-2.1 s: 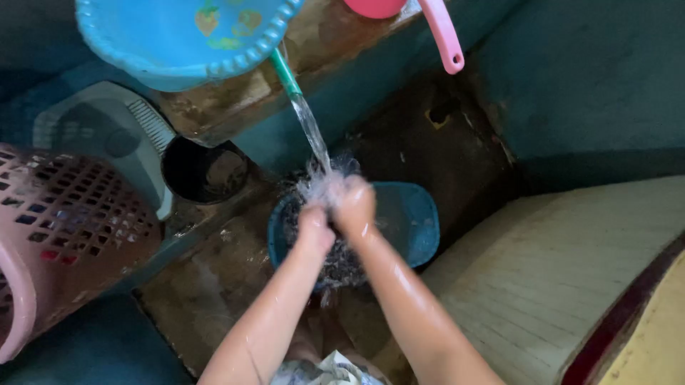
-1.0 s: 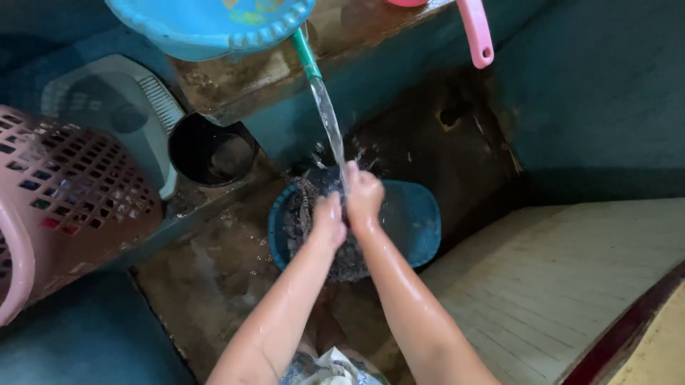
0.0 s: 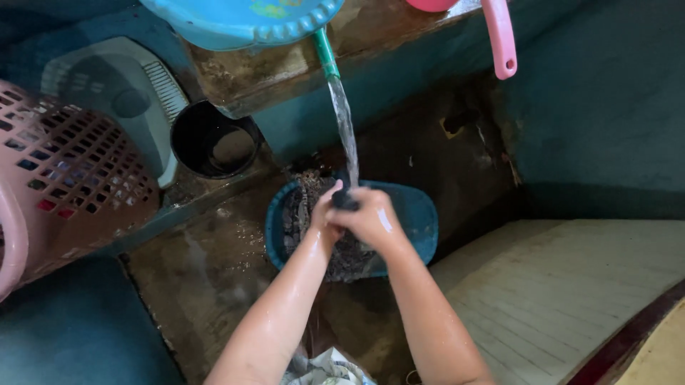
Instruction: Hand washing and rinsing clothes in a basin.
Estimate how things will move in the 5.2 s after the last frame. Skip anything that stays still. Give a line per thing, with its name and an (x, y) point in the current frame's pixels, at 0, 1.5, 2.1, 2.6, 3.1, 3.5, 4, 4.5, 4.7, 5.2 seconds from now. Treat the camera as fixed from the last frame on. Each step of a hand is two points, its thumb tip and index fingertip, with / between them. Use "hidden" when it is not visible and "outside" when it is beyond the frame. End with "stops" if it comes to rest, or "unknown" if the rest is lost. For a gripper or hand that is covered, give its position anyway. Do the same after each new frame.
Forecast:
small dark navy garment: (345, 197) (160, 307) outside hidden hidden hidden hidden hidden hidden hidden
lime green garment: hidden hidden hidden (401, 247) (401, 247) (392, 256) (380, 268) (382, 246) (356, 232) (349, 221)
left hand: (335, 179)/(351, 185) (156, 325)/(138, 323) (63, 345)/(103, 274) (356, 320)/(347, 297) (342, 288)/(344, 263) (325, 273)/(325, 256) (333, 267)/(317, 256) (364, 235)/(365, 226) (371, 246)/(374, 242) (347, 234)/(346, 229)
right hand: (332, 217)/(339, 203) (171, 266)/(164, 278) (150, 289)/(164, 258) (373, 301)/(368, 293) (354, 268)/(367, 246) (353, 251)/(358, 237) (374, 270)/(377, 258) (384, 266)/(394, 250) (367, 234)/(381, 225) (356, 200)/(371, 185)

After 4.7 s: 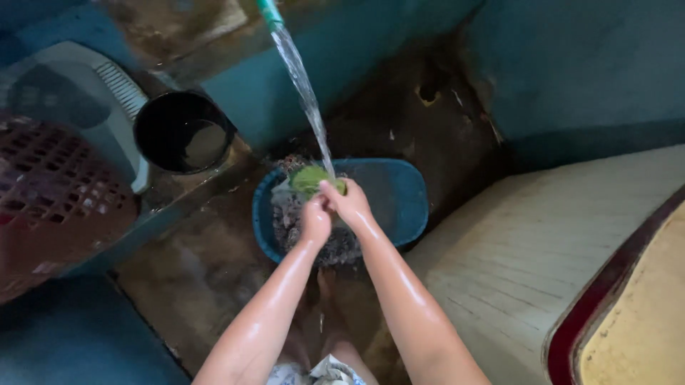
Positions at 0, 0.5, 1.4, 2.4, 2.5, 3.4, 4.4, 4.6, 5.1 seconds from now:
lime green garment: (315, 182) (305, 171) (322, 183) (331, 186) (314, 190) (306, 191) (303, 174) (285, 165) (302, 161)
left hand: (334, 197)/(337, 193) (306, 186)/(305, 182) (306, 176)/(305, 177) (300, 188)/(310, 169) (329, 198)/(324, 176) (311, 212)/(313, 201) (313, 200)/(315, 184) (284, 186)/(286, 172) (308, 175)/(312, 161)
right hand: (328, 184)/(343, 174) (310, 150)/(324, 132) (324, 164)/(336, 148) (359, 179)/(365, 170) (326, 177)/(321, 181) (299, 180)/(320, 168) (295, 163)/(319, 148) (290, 154)/(300, 134) (316, 160)/(323, 177)

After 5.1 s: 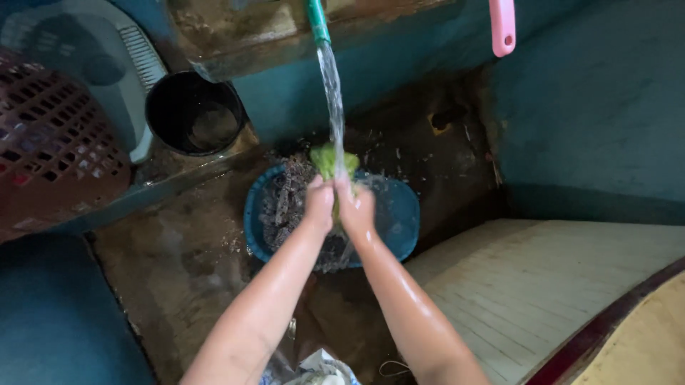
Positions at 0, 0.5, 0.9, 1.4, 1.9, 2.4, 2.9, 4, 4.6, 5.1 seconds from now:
lime green garment: (334, 171) (326, 164) (320, 183) (329, 171) (331, 195) (317, 186) (247, 200) hidden hidden outside
grey floral patterned garment: (289, 192) (289, 192) (289, 192) (289, 192) (289, 192) (289, 192) hidden (305, 189) (311, 203) (367, 227)
left hand: (334, 185)/(340, 172) (320, 208)/(324, 191) (304, 177)/(329, 174) (332, 172)/(325, 161) (308, 169)/(334, 172) (327, 178)/(317, 157) (253, 194)/(246, 191) (214, 262)/(216, 255) (238, 268)/(240, 263) (221, 271)/(222, 258)
right hand: (348, 174)/(348, 191) (321, 189)/(339, 157) (323, 187)/(338, 166) (318, 193)/(347, 162) (340, 185)/(339, 176) (327, 164)/(331, 158) (265, 174)/(253, 178) (289, 217)/(284, 196) (328, 251)/(327, 245) (404, 225)/(401, 212)

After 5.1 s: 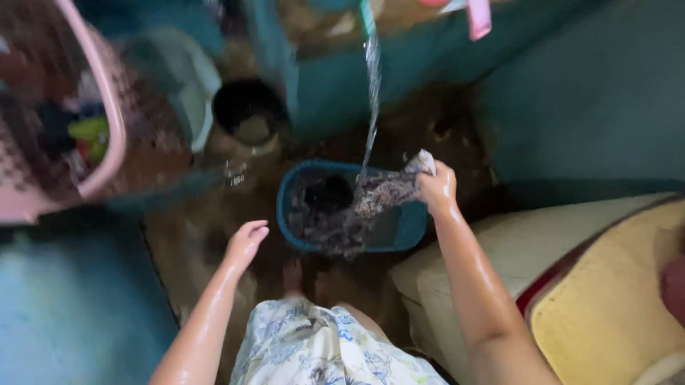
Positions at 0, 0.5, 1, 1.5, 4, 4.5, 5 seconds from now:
grey floral patterned garment: (389, 189) (464, 151) (344, 226) (358, 184) hidden (296, 140) (324, 158)
left hand: (266, 229)/(265, 222) (376, 164)/(389, 160) (333, 185)/(341, 187) (318, 168)/(321, 158) (315, 123)/(311, 125) (297, 122)/(293, 124) (299, 158)/(301, 155)
right hand: (420, 177)/(417, 167) (567, 116)/(591, 84) (362, 237)/(372, 231) (392, 135)/(395, 142) (309, 123)/(302, 134) (289, 132)/(286, 138) (330, 119)/(328, 125)

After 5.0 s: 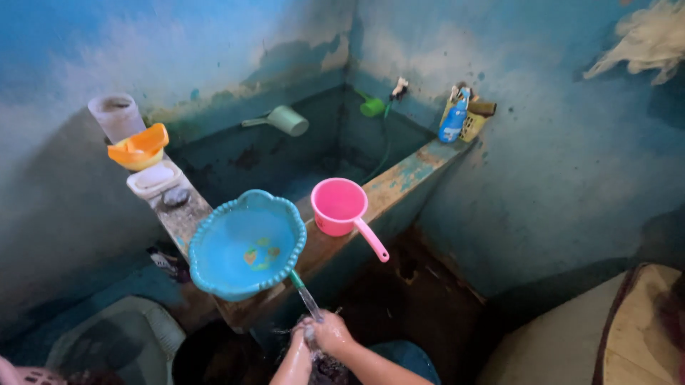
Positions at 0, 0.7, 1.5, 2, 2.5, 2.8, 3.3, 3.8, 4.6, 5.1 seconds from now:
grey floral patterned garment: (320, 358) (317, 378) (326, 337) (320, 340) (312, 334) (315, 331) (313, 324) (316, 305) (341, 295) (364, 269)
left hand: (295, 366)/(297, 359) (295, 328)/(316, 349) (327, 326)/(326, 316) (315, 322)/(324, 324) (302, 332)/(312, 330) (298, 310)/(310, 305) (315, 323)/(317, 316) (312, 290)/(314, 284) (307, 317)/(305, 298) (325, 302)/(321, 288)
right hand: (310, 318)/(311, 321) (312, 328)/(314, 324) (318, 302)/(318, 303) (315, 309)/(333, 312) (307, 317)/(315, 303) (326, 340)/(328, 327) (304, 297)/(305, 295) (329, 303)/(337, 294) (390, 262)/(392, 256) (419, 217)/(429, 222)

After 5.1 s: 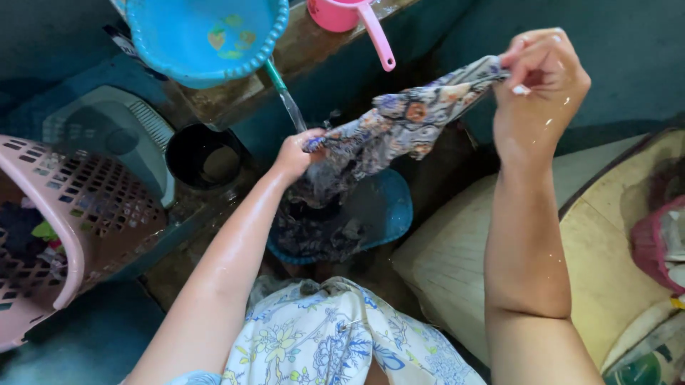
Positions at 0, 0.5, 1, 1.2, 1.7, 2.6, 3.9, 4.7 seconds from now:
grey floral patterned garment: (385, 130) (372, 153) (310, 182) (302, 169) (315, 165) (311, 167) (287, 164) (311, 181)
left hand: (327, 155)/(324, 140) (315, 148)/(319, 148) (308, 170)/(307, 152) (286, 169)/(301, 172) (321, 168)/(329, 169) (312, 160)/(323, 159) (273, 157)/(296, 159) (314, 188)/(314, 174)
right hand: (496, 74)/(515, 83) (468, 107)/(453, 91) (315, 158)/(313, 146) (300, 149)/(299, 143) (313, 149)/(323, 165) (302, 146)/(315, 157) (277, 167)/(286, 161) (307, 155)/(310, 152)

